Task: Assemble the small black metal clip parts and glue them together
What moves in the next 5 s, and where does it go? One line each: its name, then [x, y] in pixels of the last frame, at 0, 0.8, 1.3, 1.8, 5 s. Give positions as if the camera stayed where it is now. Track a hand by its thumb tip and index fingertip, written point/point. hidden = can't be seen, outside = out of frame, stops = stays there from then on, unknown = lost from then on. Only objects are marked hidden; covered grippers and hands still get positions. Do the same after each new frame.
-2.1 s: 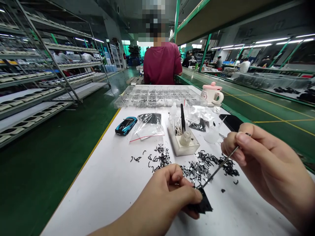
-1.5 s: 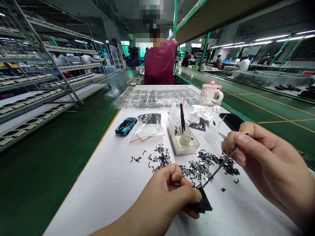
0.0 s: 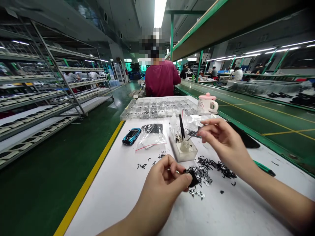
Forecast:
small black and silver clip assembly: [192, 178] [199, 184] [197, 182] [192, 170] [202, 190]
left hand: [191, 172]/[176, 176] [196, 189]/[194, 216] [196, 187]/[189, 201] [193, 181]/[192, 164] [197, 200]/[202, 189]
right hand: [203, 133]/[206, 127] [204, 185]/[199, 179] [206, 182]/[200, 178] [205, 185]/[200, 189] unknown

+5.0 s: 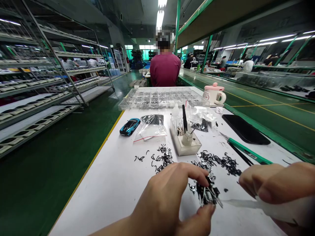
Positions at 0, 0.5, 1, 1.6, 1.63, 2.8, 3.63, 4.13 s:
small black and silver clip assembly: [207, 193] [207, 193] [202, 182] [190, 165] [190, 166] [184, 158] [185, 158] [198, 172]
left hand: [199, 203]/[208, 193] [200, 204]/[208, 193] [195, 192]/[202, 182] [194, 172]/[186, 162] [194, 172]/[186, 162] [191, 165]/[184, 152] [190, 164]/[187, 150] [193, 182]/[202, 163]

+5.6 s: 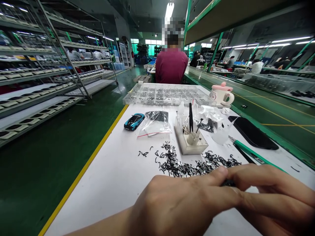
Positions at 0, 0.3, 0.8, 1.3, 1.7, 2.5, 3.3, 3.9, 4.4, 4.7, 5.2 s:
small black and silver clip assembly: [228, 184] [227, 186] [229, 194] [230, 203] [228, 197] [226, 194] [217, 182] [215, 185] [213, 184] [215, 174] [218, 179]
left hand: [216, 208]/[242, 197] [241, 219]/[259, 200] unknown

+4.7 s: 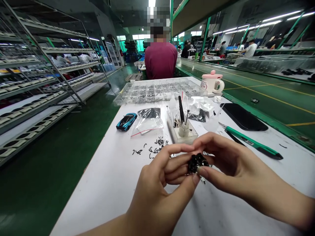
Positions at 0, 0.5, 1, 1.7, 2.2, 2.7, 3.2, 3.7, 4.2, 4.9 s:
small black and silver clip assembly: [197, 163] [200, 167] [193, 157] [196, 167] [200, 178] [197, 179] [197, 177] [197, 180] [196, 178] [192, 175]
thin metal applicator pin: [187, 118] [187, 118] [187, 118] [187, 118] [187, 118] [187, 118] [185, 124] [218, 125] [215, 146] [231, 151]
left hand: [202, 173]/[195, 153] [205, 176]/[198, 158] [199, 161]/[191, 145] [197, 164]/[190, 151] [196, 170]/[185, 158] [192, 173]/[194, 172] [193, 173]/[193, 171] [194, 174]/[193, 175] [192, 173]/[194, 174] [189, 170]/[186, 168]
right hand: [196, 171]/[193, 154] [203, 176]/[198, 161] [198, 161]/[192, 142] [207, 135]/[202, 128] [208, 147]/[203, 140] [181, 133]/[186, 123] [179, 123]/[189, 127] [220, 95]/[238, 112] [217, 120]/[231, 132] [222, 143]/[249, 162]

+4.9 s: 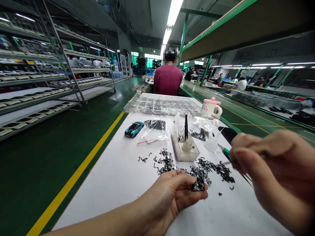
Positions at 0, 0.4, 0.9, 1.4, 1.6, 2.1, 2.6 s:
small black and silver clip assembly: [198, 184] [197, 178] [193, 171] [203, 174] [205, 173] [201, 172] [198, 171]
thin metal applicator pin: [235, 160] [193, 139] stops
left hand: [195, 179]/[193, 177] [194, 171]/[183, 165] [192, 163]/[180, 168] [198, 167]/[187, 170] [200, 168]/[187, 170] [200, 168]/[187, 171] [198, 164]/[184, 170]
right hand: [229, 155]/[248, 169] [196, 137]/[200, 135] [203, 184]/[197, 172] [210, 183]/[208, 178] [213, 180]/[211, 176] [212, 179]/[206, 179] [205, 177]/[202, 180]

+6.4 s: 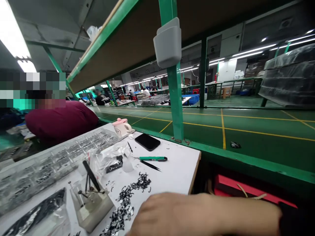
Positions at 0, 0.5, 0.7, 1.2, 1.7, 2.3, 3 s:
right hand: outside/[136, 221] [232, 150]/[235, 151] [208, 148]/[209, 147] [130, 200]/[133, 195] [133, 193]/[137, 192] [132, 196]/[137, 196] [97, 227]/[110, 226]

